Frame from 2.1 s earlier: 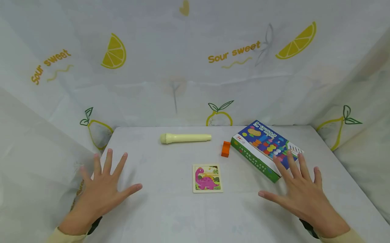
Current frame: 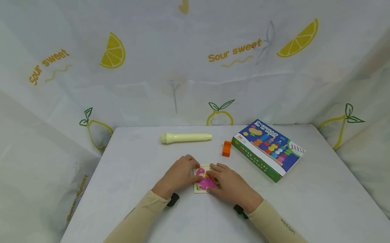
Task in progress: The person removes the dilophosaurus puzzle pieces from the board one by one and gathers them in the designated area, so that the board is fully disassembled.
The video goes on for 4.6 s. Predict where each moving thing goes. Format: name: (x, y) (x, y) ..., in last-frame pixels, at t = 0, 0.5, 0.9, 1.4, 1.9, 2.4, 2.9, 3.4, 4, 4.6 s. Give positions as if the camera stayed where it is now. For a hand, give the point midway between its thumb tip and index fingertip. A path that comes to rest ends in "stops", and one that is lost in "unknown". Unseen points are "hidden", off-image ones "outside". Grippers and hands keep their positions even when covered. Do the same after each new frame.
puzzle piece with pink dinosaur head: (200, 171) (200, 171) (201, 171) (201, 171) (200, 170) (184, 166) (152, 170) stops
left hand: (205, 174) (205, 173) (205, 173) (205, 172) (205, 171) (189, 166) (156, 168) (155, 169) (154, 169) (199, 168)
right hand: (211, 183) (211, 182) (212, 182) (211, 182) (212, 182) (211, 182) (211, 183) (215, 179) stops

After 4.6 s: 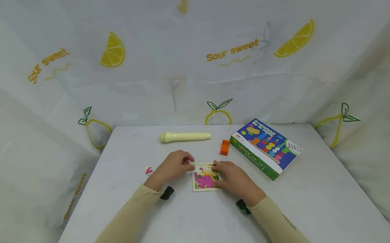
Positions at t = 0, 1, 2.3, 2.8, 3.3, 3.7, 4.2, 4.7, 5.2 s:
cream sky puzzle piece: (206, 168) (206, 168) (206, 168) (207, 167) (208, 167) (207, 167) (207, 166) (197, 163) (162, 163)
left hand: (198, 166) (210, 171) (211, 170) (211, 168) (211, 166) (211, 166) (211, 166) (201, 162) (165, 162)

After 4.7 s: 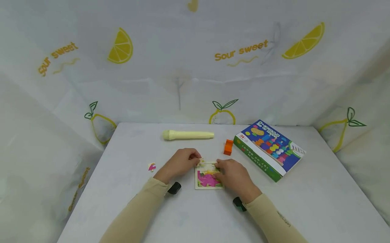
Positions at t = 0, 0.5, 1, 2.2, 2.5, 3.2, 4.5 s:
cream sky puzzle piece: (200, 162) (166, 161) (165, 163) stops
left hand: (204, 161) (169, 159) (167, 161) (209, 163) (218, 167) (220, 169) (220, 166)

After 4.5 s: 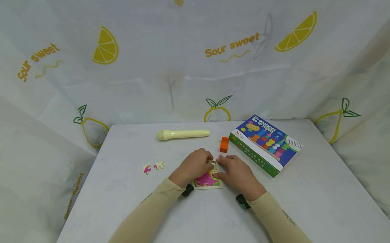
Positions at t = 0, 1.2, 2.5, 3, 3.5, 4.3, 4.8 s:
puzzle piece with green treetop: (213, 164) (175, 159) hidden (169, 162) stops
left hand: (217, 164) (179, 156) (186, 161) (200, 175) stops
right hand: (220, 169) (220, 168) (210, 177) stops

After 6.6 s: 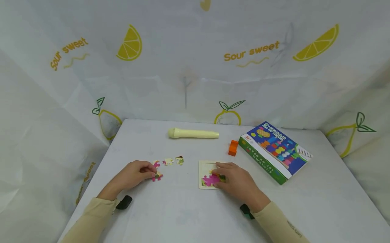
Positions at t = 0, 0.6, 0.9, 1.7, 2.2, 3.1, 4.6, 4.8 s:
pink and yellow puzzle piece: (212, 175) (212, 175) (212, 175) (216, 175) (215, 174) (202, 170) (167, 174) (168, 174)
left hand: (159, 175) (182, 168) (213, 174) (219, 175) (220, 173) (206, 165) (171, 169) (174, 166)
right hand: (218, 180) (224, 180) stops

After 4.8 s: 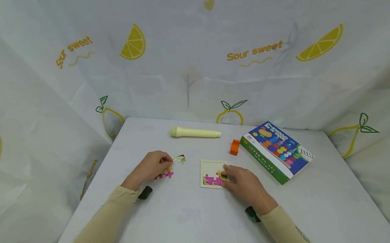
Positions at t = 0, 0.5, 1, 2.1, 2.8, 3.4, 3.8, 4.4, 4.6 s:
dark green and yellow puzzle piece: (222, 174) (222, 174) (224, 174) (223, 172) (221, 171) (184, 168) stops
left hand: (176, 165) (219, 172) (227, 175) (226, 171) (222, 169) (187, 167) (183, 168) (185, 165) (192, 165)

